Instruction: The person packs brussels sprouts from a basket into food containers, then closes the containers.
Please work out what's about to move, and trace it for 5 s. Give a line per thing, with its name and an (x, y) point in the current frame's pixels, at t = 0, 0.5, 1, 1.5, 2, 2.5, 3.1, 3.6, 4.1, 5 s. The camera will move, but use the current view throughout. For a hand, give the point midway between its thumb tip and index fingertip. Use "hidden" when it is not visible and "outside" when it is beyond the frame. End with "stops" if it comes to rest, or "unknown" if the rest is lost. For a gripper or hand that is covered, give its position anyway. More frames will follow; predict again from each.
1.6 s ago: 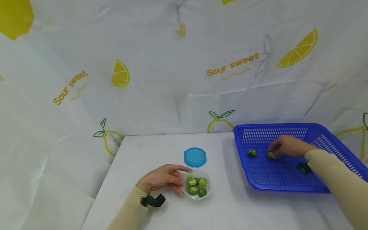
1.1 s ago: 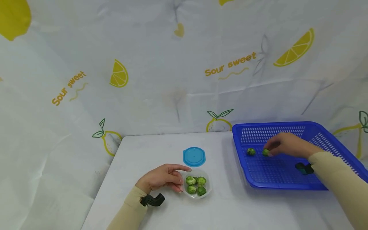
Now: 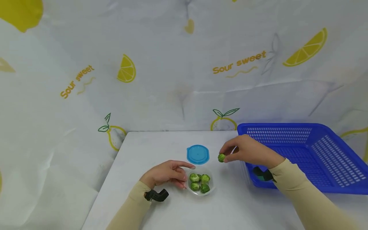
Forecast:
light green brussels sprout: (221, 157) (202, 171) (199, 180) (197, 183) (195, 185) stops
right hand: (226, 160) (207, 173) (202, 182) (201, 185) (200, 187) (203, 182) (247, 156) (260, 147) (260, 150) (261, 152)

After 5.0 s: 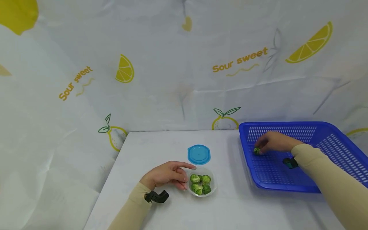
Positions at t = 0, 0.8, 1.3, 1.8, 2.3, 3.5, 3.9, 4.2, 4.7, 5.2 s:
dark green brussels sprout: (257, 151) (261, 151) (260, 150) (237, 154) (210, 168) (204, 179) stops
left hand: (195, 175) (195, 175) (195, 175) (195, 175) (195, 175) (194, 174) (194, 174) (193, 173) (186, 157) (191, 153)
right hand: (263, 152) (267, 152) (265, 153) (241, 155) (215, 170) (207, 181) (207, 163) (211, 155) (216, 154) (214, 153)

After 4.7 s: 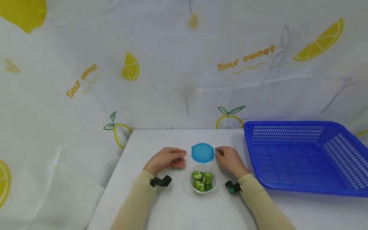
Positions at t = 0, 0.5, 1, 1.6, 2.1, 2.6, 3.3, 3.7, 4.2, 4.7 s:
blue plastic lid: (203, 153) (203, 152) (202, 151) (200, 145) (201, 158) (201, 163) (202, 174) stops
left hand: (190, 155) (195, 152) (195, 149) (191, 146) (189, 155) (190, 156) (193, 168) (194, 169) (193, 169) (194, 173)
right hand: (220, 152) (218, 152) (219, 149) (218, 143) (220, 159) (220, 164) (218, 167) (218, 169) (217, 169) (217, 172)

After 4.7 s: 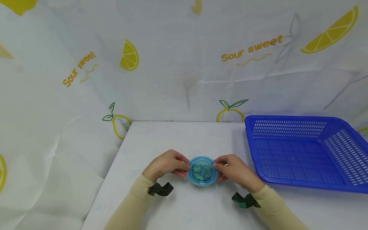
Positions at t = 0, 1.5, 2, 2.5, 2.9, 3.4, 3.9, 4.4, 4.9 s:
blue plastic lid: (202, 171) (201, 154) stops
clear plastic food container: (202, 174) (201, 158) stops
left hand: (194, 167) (194, 151) stops
right hand: (217, 167) (216, 150) stops

